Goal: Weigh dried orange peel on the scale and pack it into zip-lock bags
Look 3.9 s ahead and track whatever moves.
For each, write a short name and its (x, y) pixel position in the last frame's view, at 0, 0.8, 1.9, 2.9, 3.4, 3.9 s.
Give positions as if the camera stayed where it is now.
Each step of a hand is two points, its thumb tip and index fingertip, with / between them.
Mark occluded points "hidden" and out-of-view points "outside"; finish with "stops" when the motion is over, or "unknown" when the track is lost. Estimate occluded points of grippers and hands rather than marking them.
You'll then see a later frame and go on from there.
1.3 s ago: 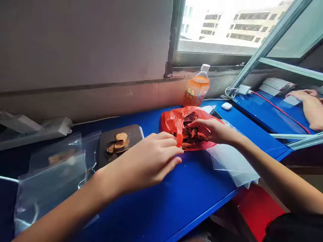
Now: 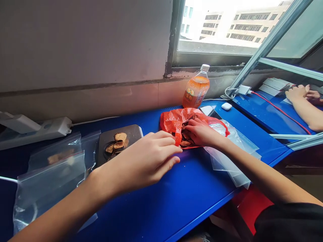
red plastic bag of dried peel: (187, 128) (189, 126) (191, 127) (186, 125) (185, 123) (184, 122)
left hand: (181, 159)/(182, 161) (170, 157)/(176, 155) (160, 184)/(181, 172) (182, 127)/(181, 130) unknown
right hand: (188, 135)/(187, 135) (198, 122)/(198, 120) (201, 132)/(194, 134) (204, 140)/(193, 136) (201, 139)/(191, 136) (199, 139)/(190, 136)

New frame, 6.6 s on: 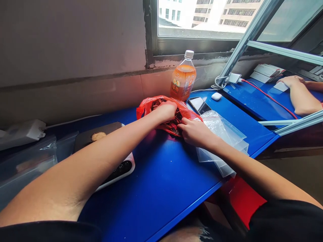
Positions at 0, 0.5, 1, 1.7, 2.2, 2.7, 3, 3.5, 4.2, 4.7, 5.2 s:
small scrap of dried peel: hidden hidden hidden hidden hidden (162, 120) (140, 125) (78, 153) (96, 149) (117, 142) (118, 143)
right hand: (182, 131)/(180, 132) (182, 131)/(180, 131) (182, 131)/(179, 131) (178, 127)/(177, 123) (170, 125)/(175, 126) (172, 127)/(175, 128) (167, 120)/(169, 121) (169, 116)/(172, 119) (127, 151)/(122, 149) (132, 155)/(128, 156) (138, 148)/(125, 142)

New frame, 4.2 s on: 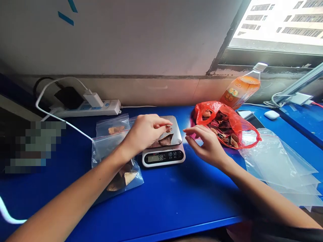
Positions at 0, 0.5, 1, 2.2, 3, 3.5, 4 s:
small scrap of dried peel: (169, 128) (175, 129) (176, 129) (169, 131) (170, 127) (171, 123) (171, 123)
left hand: (169, 128)/(173, 126) (171, 125)/(174, 125) (122, 139)/(127, 137) (135, 150)/(142, 151) (138, 151)/(144, 151) stops
right hand: (187, 138)/(183, 135) (187, 144)/(183, 143) (191, 139)/(182, 130) (171, 127)/(177, 123) (172, 132)/(174, 133) (178, 132)/(177, 129) (215, 122)/(214, 119)

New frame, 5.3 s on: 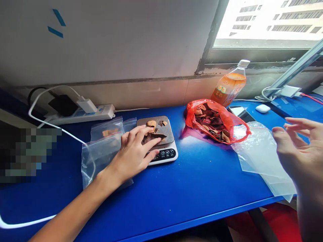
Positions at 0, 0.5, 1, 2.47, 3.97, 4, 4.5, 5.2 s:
clear zip-lock bag with red seal: (262, 149) (262, 149) (262, 149) hidden (165, 172) (162, 169) (109, 159) (74, 223)
small square piece of dried peel: hidden hidden hidden hidden hidden hidden (161, 122) (186, 131)
left hand: (155, 147)/(161, 141) (165, 121)/(167, 124) (168, 116)/(167, 120) (227, 182)/(209, 135) (161, 149)/(162, 147) (156, 146)/(158, 145) (101, 128)/(97, 126) (114, 159)/(114, 158)
right hand: (271, 131)/(283, 122) (183, 149)/(180, 146) (192, 141)/(188, 137) unknown

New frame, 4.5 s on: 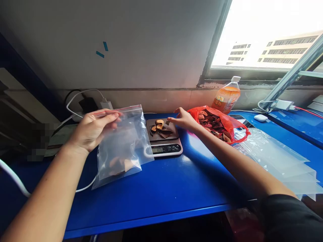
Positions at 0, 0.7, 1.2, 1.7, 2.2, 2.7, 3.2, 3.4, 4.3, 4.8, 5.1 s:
clear zip-lock bag with red seal: (123, 145) (101, 179) (173, 214) (170, 215) (178, 207) (181, 191) (190, 191) (191, 187) (169, 198) (100, 140) (128, 154)
large dark piece of dried peel: (165, 133) (165, 133) (165, 133) (165, 133) (165, 133) (165, 133) (165, 133) (165, 133) (165, 133) (164, 135) (174, 129)
small square piece of dried peel: (168, 122) (190, 127) (184, 132) (169, 127) stops
left hand: (122, 116)/(120, 114) (132, 135)/(131, 137) (190, 201)/(192, 204) (184, 193)/(191, 192) (183, 186)/(188, 188) (179, 175)/(182, 182) (186, 188)/(185, 196) (181, 178)/(179, 186) outside/(195, 160) (97, 118)/(115, 96) (146, 149)/(146, 117)
right hand: (169, 120)/(174, 115) (190, 129)/(189, 128) (187, 134)/(183, 135) (186, 125)/(183, 120) (184, 137)/(185, 138) (186, 177)/(194, 186) (185, 177)/(193, 182) (183, 168)/(182, 171) (179, 239)/(167, 223) (171, 131)/(168, 129) (183, 126)/(176, 128)

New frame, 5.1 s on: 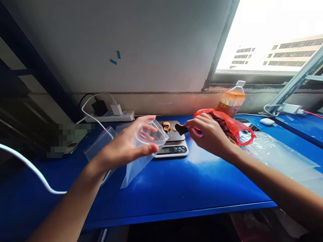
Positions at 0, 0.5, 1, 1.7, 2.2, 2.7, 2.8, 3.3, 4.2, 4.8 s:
clear zip-lock bag with red seal: (143, 149) (148, 146) (147, 146) (149, 147) (148, 146) (149, 147) (149, 147) (141, 143) (156, 153) (198, 188)
large dark piece of dried peel: (181, 129) (164, 145) (143, 165) (144, 166) (143, 165) (144, 166) (142, 166) (140, 164) (157, 167) (211, 215)
bunch of curled tan peel pieces: (166, 126) (167, 123) (168, 126) (144, 157) (145, 154) (146, 156) (144, 156) (139, 153) (154, 163) (201, 196)
small square piece of dried peel: (174, 129) (174, 129) (174, 129) (174, 129) (177, 127) (182, 117) (168, 115) hidden hidden (206, 182)
left hand: (158, 146)/(155, 118) (161, 139)/(152, 115) (157, 134)/(152, 116) (156, 134)/(147, 112) (155, 135)/(149, 113) (156, 136)/(151, 114) (155, 136)/(151, 113) (143, 125)/(144, 109) (147, 122)/(146, 113) (181, 156)/(175, 163)
right hand: (190, 127)/(183, 129) (168, 126)/(165, 114) (170, 123)/(167, 118) (167, 107)/(162, 105) (176, 127)/(178, 126) (182, 120)/(178, 120) (168, 117)/(166, 117) (160, 129)/(159, 130) (172, 136)/(174, 141) (197, 149)/(194, 144)

